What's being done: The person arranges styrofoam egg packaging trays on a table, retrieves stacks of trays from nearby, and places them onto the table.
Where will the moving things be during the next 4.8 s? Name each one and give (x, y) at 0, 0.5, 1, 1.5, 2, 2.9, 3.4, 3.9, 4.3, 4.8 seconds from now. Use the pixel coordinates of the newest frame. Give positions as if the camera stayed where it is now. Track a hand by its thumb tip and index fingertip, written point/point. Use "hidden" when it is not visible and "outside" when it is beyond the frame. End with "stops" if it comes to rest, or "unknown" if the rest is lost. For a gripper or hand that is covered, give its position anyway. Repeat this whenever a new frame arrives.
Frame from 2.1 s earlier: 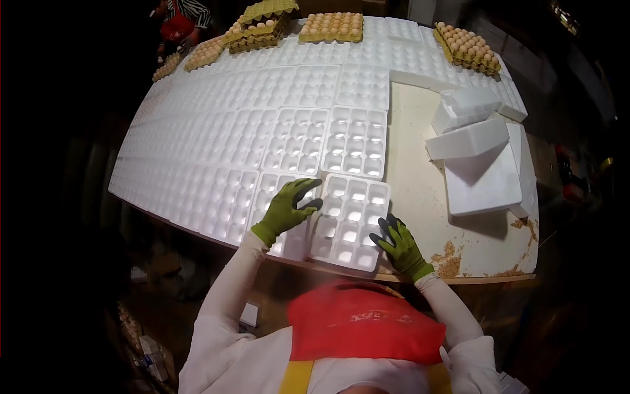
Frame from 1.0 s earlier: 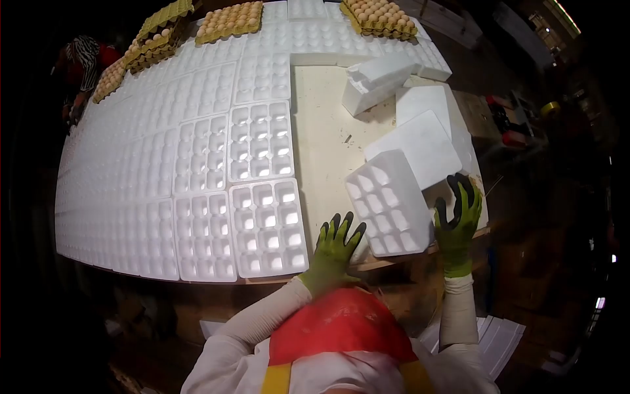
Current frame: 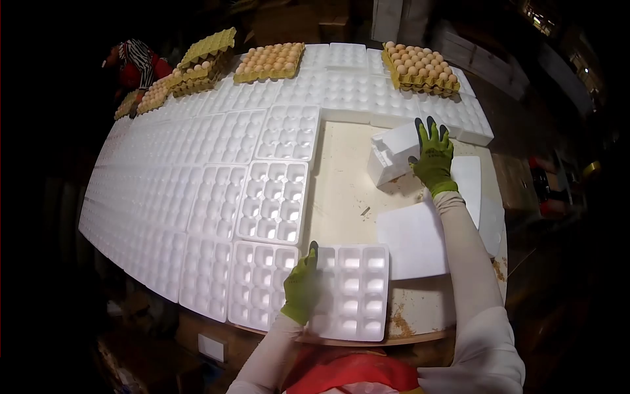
broken white foam egg tray: (399, 154) (316, 140) (150, 266) (102, 312) (98, 309) (88, 291) hidden hidden hidden hidden
white foam egg tray: (413, 239) (413, 239) (413, 239) (413, 239) (413, 239) (413, 239) (413, 239) (413, 239) (413, 239) (368, 254)
left hand: (317, 273)/(314, 245) (286, 286)/(265, 260) (173, 326)/(159, 302) (127, 332)/(123, 328) (114, 318)/(116, 320) (111, 285)/(114, 284) (126, 297)/(129, 288) (169, 322)/(177, 318) (251, 297)/(266, 293) (341, 278)/(376, 241)
right hand: (413, 157)/(419, 120) (347, 127)/(345, 104) (139, 227)/(141, 213) (111, 253)/(115, 242) (90, 235)/(91, 229) (86, 271)/(84, 261) (128, 335)/(129, 331) outside (378, 348)/(407, 342) (394, 279)/(428, 257)

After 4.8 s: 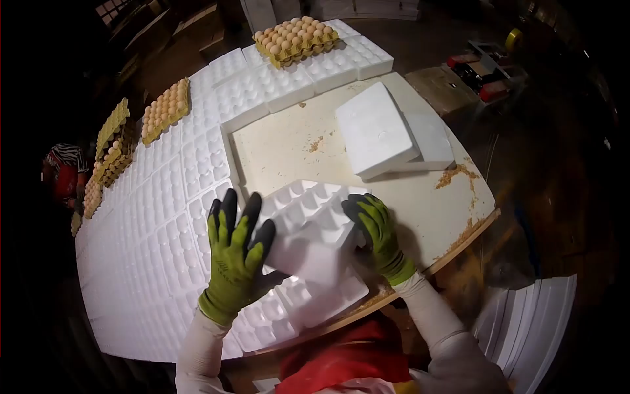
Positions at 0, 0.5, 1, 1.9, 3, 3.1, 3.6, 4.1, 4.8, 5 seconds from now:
white foam egg tray: (325, 293) (325, 293) (325, 293) (354, 294) (318, 282) (317, 282) (321, 282) (321, 282) hidden hidden
white foam egg tray: (305, 227) (271, 170) (254, 143) (253, 138) (253, 138) (253, 138) (253, 138) (253, 138) hidden hidden
white foam egg tray: (376, 129) (366, 133) (367, 204) (277, 206) (276, 203) (276, 203) (276, 203) (276, 203) hidden hidden
white foam egg tray: (428, 143) (428, 143) (428, 143) (428, 143) (394, 157) (368, 165) (348, 142) (317, 113) hidden hidden
left hand: (281, 261)/(272, 210) (293, 210)/(292, 183) (266, 170)/(270, 155) (278, 252)/(280, 217) (318, 278)/(289, 253) (319, 274)/(292, 250) (320, 274)/(292, 251) (314, 274)/(287, 255) (321, 383)/(312, 384) (350, 361)/(345, 361)
right hand: (346, 236)/(363, 198) (379, 158)/(408, 135) (381, 266)/(398, 233) (362, 346)/(350, 341) (427, 129)/(408, 117) (386, 108)/(381, 115) (357, 161)/(365, 144) (328, 123)/(338, 99) (346, 332)/(337, 314) (341, 301)/(332, 282)

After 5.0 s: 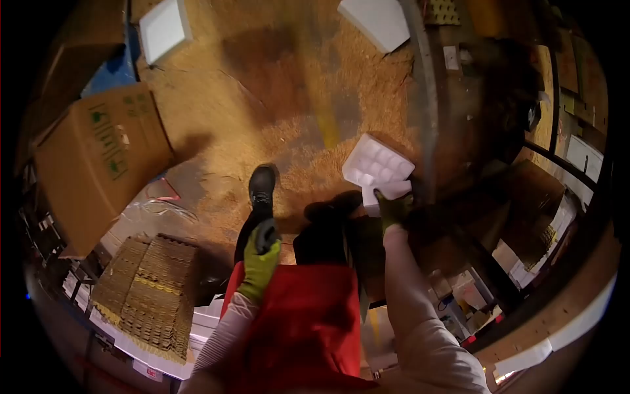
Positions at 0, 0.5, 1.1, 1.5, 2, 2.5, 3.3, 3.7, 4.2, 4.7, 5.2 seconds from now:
white foam egg tray: (376, 164) (381, 144) (225, 178) (123, 242) hidden hidden hidden hidden hidden (134, 40) hidden
chipped white foam egg tray: (386, 195) (380, 218) (360, 215) (365, 173) hidden hidden hidden hidden hidden hidden hidden
left hand: (277, 240)/(270, 223) (352, 173)/(362, 163) (234, 224)/(241, 212) (161, 284)/(155, 262) unknown
right hand: (376, 193)/(413, 187) (378, 255)/(382, 246) (363, 277)/(365, 274) outside unknown

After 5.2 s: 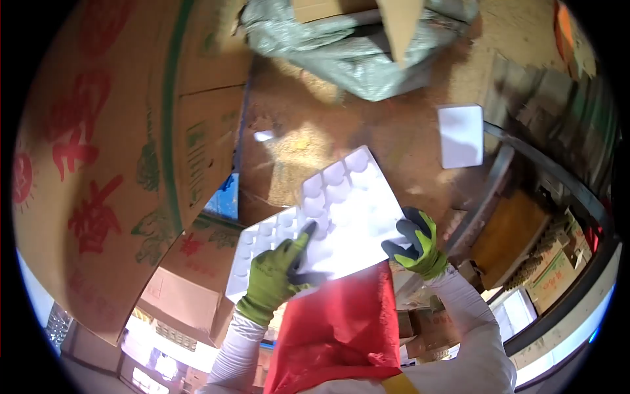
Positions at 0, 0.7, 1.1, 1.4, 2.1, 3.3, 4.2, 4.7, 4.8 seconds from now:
white foam egg tray: (264, 256) (307, 257) (298, 320) hidden hidden outside outside outside outside
white foam egg tray: (351, 215) (334, 207) (346, 221) (361, 272) hidden outside outside stops
white foam egg tray: (461, 136) (439, 131) (442, 192) (413, 384) hidden outside (414, 387) stops
left hand: (320, 280)/(305, 231) (330, 250)/(322, 239) (330, 295)/(328, 278) (325, 313)/(328, 293) unknown
right hand: (383, 239)/(384, 239) (452, 151)/(475, 137) (440, 237)/(455, 224) outside unknown

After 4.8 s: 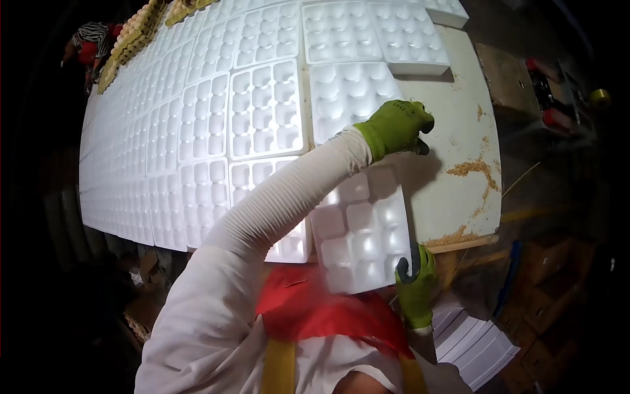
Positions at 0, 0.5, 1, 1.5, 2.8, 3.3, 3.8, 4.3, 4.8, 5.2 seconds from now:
white foam egg tray: (360, 230) (345, 216) (336, 221) (336, 219) hidden hidden (348, 210) stops
white foam egg tray: (354, 103) (342, 104) stops
white foam egg tray: hidden hidden hidden hidden (237, 203) (249, 293) (254, 276) (414, 112) stops
left hand: (422, 148)/(423, 131) (383, 137)/(395, 124) (354, 192)/(350, 155) (308, 203)/(303, 175) (266, 275)/(261, 273) (259, 305)/(264, 298) (240, 320)/(234, 293) (360, 205)/(372, 177) (354, 64)/(345, 34) (353, 73)/(343, 43)
right hand: (402, 261)/(415, 245) (393, 250)/(401, 236) (384, 247)/(392, 234) (382, 233)/(391, 223) (250, 211)/(241, 203) (262, 289)/(267, 286) (312, 312)/(331, 296) (446, 154)/(449, 151) (431, 63)/(458, 54) (434, 70)/(451, 60)

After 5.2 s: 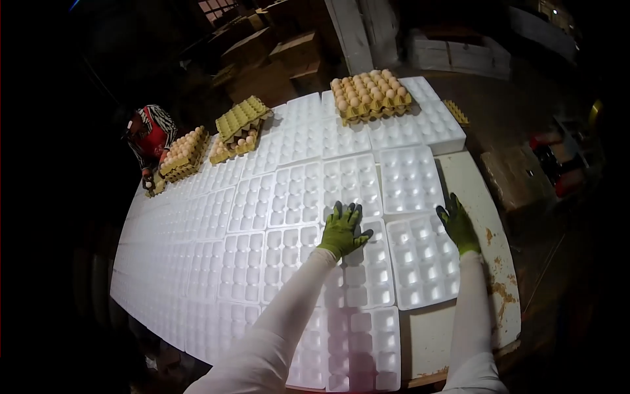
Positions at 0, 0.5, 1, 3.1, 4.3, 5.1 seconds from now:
left hand: (368, 235)/(358, 207) (367, 234)/(359, 206) (408, 320)/(421, 291) outside outside outside
right hand: (439, 215)/(454, 197) (440, 270)/(462, 255) (437, 268)/(462, 251) (233, 357)/(230, 337) unknown

